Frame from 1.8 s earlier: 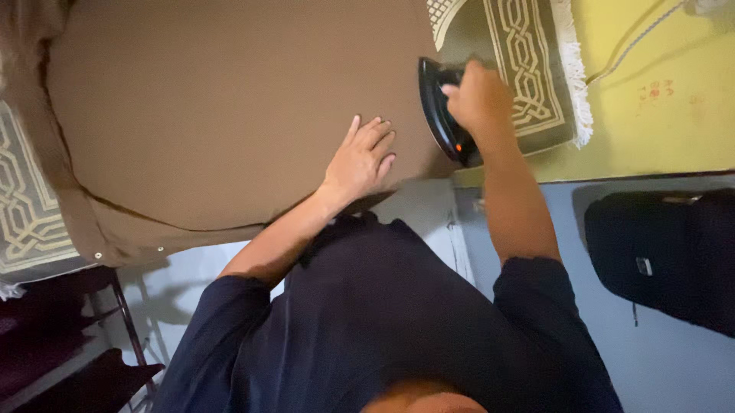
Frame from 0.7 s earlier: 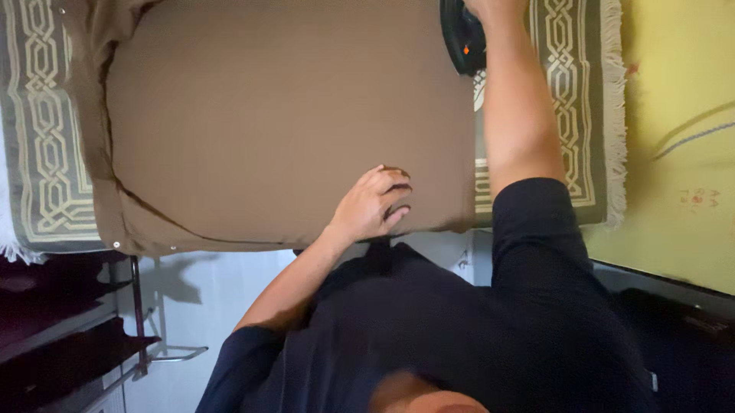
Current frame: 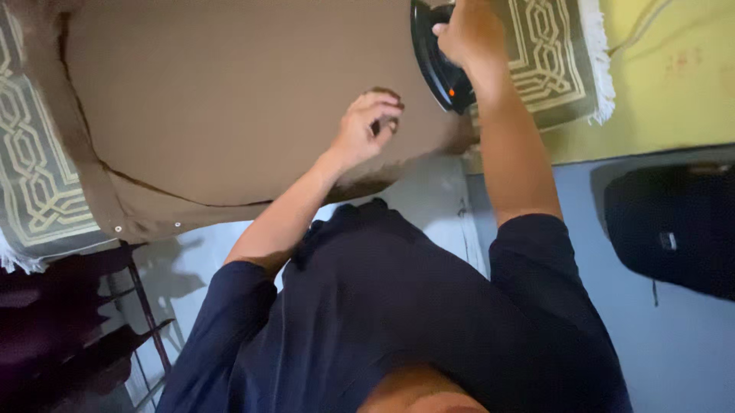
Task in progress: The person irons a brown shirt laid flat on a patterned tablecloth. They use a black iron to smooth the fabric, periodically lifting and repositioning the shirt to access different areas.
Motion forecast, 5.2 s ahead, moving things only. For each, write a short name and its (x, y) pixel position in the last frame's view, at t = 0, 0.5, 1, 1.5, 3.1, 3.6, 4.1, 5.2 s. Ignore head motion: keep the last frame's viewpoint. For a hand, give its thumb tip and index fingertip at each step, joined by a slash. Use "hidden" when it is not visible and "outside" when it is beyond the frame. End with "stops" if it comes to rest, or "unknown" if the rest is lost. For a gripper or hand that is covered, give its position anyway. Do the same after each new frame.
black iron: (442, 55) (461, 109) (409, 97) (335, 119) (188, 120) (256, 45) (324, 6) (401, 6)
left hand: (392, 125)/(397, 112) (254, 133)/(245, 113) (164, 170)/(140, 152) (131, 178)/(102, 162) (104, 188)/(71, 172) (100, 189)/(76, 175) (108, 187)/(82, 175) (125, 178)/(103, 158)
right hand: (437, 25)/(460, 8) (460, 90)/(482, 71) (402, 83)/(415, 62) (328, 110)/(333, 92) (166, 101)/(169, 78) (242, 25)/(251, 6) outside outside

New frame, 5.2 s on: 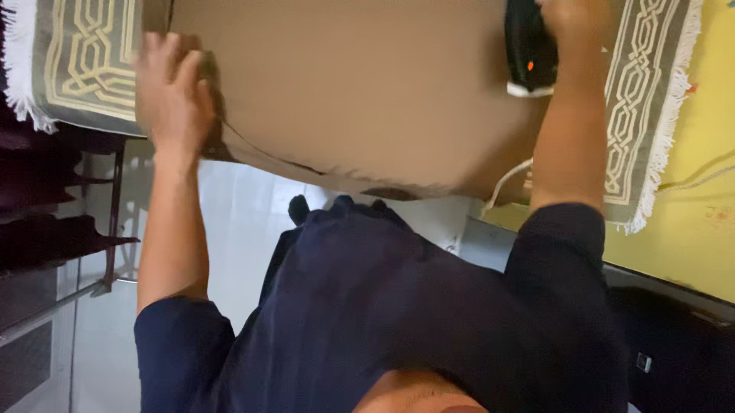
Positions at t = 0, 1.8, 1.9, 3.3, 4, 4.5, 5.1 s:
black iron: (531, 37) (223, 142) (246, 152) (642, 144) (648, 117) (656, 122) (643, 130)
right hand: (530, 8)/outside (270, 130)/(274, 106) (294, 140)/(299, 117) (598, 131)/(624, 133) (617, 125)/(629, 126) (610, 136)/(632, 137) (472, 200)/(469, 201)

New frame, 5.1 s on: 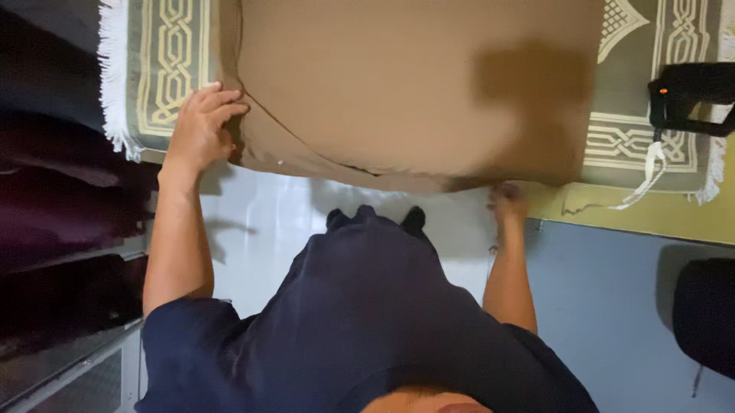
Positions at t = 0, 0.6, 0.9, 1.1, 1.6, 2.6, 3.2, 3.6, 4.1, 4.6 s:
brown button-up shirt: (402, 75) (390, 77) (382, 67) (377, 69) (373, 80) (349, 83) (350, 86) (371, 69) outside outside
left hand: (227, 132)/(243, 110) (223, 93)/(231, 85) (222, 58)/(221, 56) (212, 50)/(209, 49) (165, 52)/(167, 59) (209, 169)/(202, 157) (230, 172)/(221, 142) (222, 156)/(224, 140) outside outside
right hand: (500, 187)/(496, 188) (359, 187)/(385, 176) (397, 185)/(399, 181) (420, 200)/(435, 180) (596, 182)/(581, 168) (545, 174)/(554, 172) (537, 183)/(539, 178) (556, 169)/(571, 163) unknown

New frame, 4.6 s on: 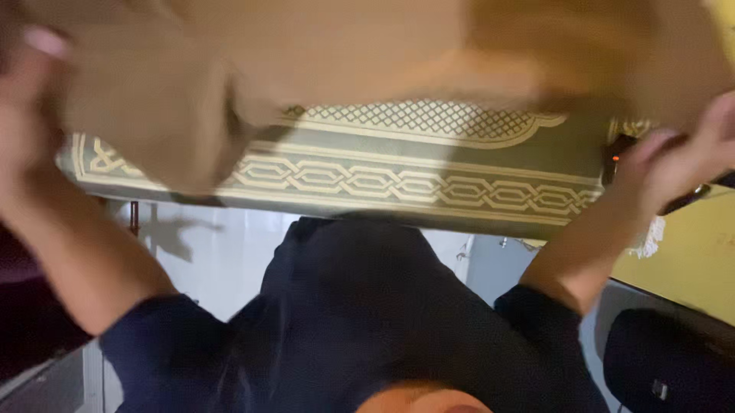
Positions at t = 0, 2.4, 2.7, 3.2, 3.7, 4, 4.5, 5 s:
brown button-up shirt: (367, 52) (320, 39) (321, 49) (314, 74) (289, 92) (292, 86) (309, 82) (306, 81)
left hand: (78, 56)/(14, 20) outside (129, 97)/(121, 97) (164, 138)/(150, 139) (172, 168)/(161, 133) (177, 162)/(179, 152) (163, 56)/(146, 55) (248, 151)/(236, 115)
right hand: (729, 84)/outside outside (501, 118)/(521, 113) (498, 130)/(521, 127) (231, 182)/(249, 171) (248, 173)/(264, 156) (263, 190)/(266, 154) (269, 107)/(288, 117)

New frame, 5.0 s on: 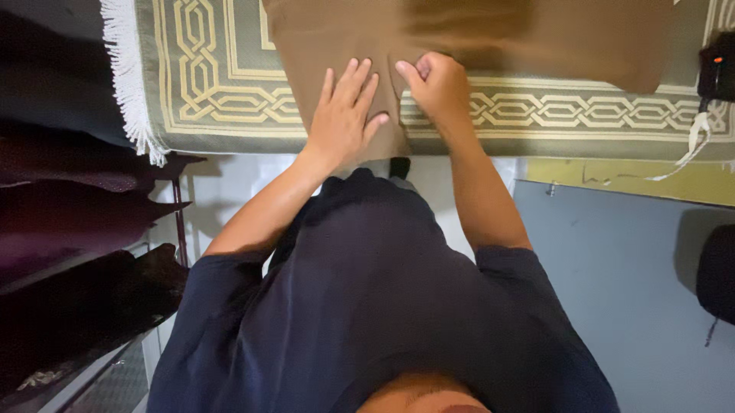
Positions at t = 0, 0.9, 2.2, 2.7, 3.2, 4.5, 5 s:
brown button-up shirt: (459, 34) (477, 27) outside outside outside outside outside
left hand: (384, 120)/(375, 79) (330, 61)/(307, 10) unknown
right hand: (404, 69)/(422, 81) (415, 136)/(427, 136) outside outside outside (543, 6)/outside (500, 20)/outside

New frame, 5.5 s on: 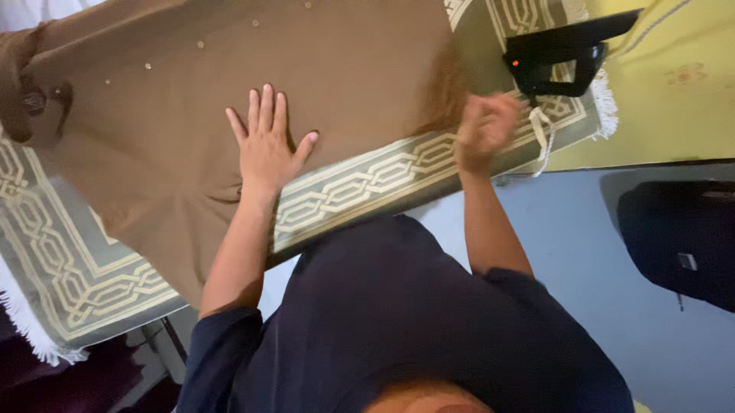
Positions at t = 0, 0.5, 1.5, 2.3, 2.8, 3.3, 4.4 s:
black iron: (560, 57) (575, 55) (380, 43) (416, 41) (437, 40) (350, 76) (353, 59)
left hand: (315, 135)/(278, 94) (332, 131)/(295, 95) (316, 139)/(294, 102) (306, 129)/(273, 87) (322, 141)/(287, 96) (300, 129)/(274, 102) (163, 108)/(121, 91)
right hand: (473, 101)/(480, 106) (578, 65)/(587, 61) outside unknown

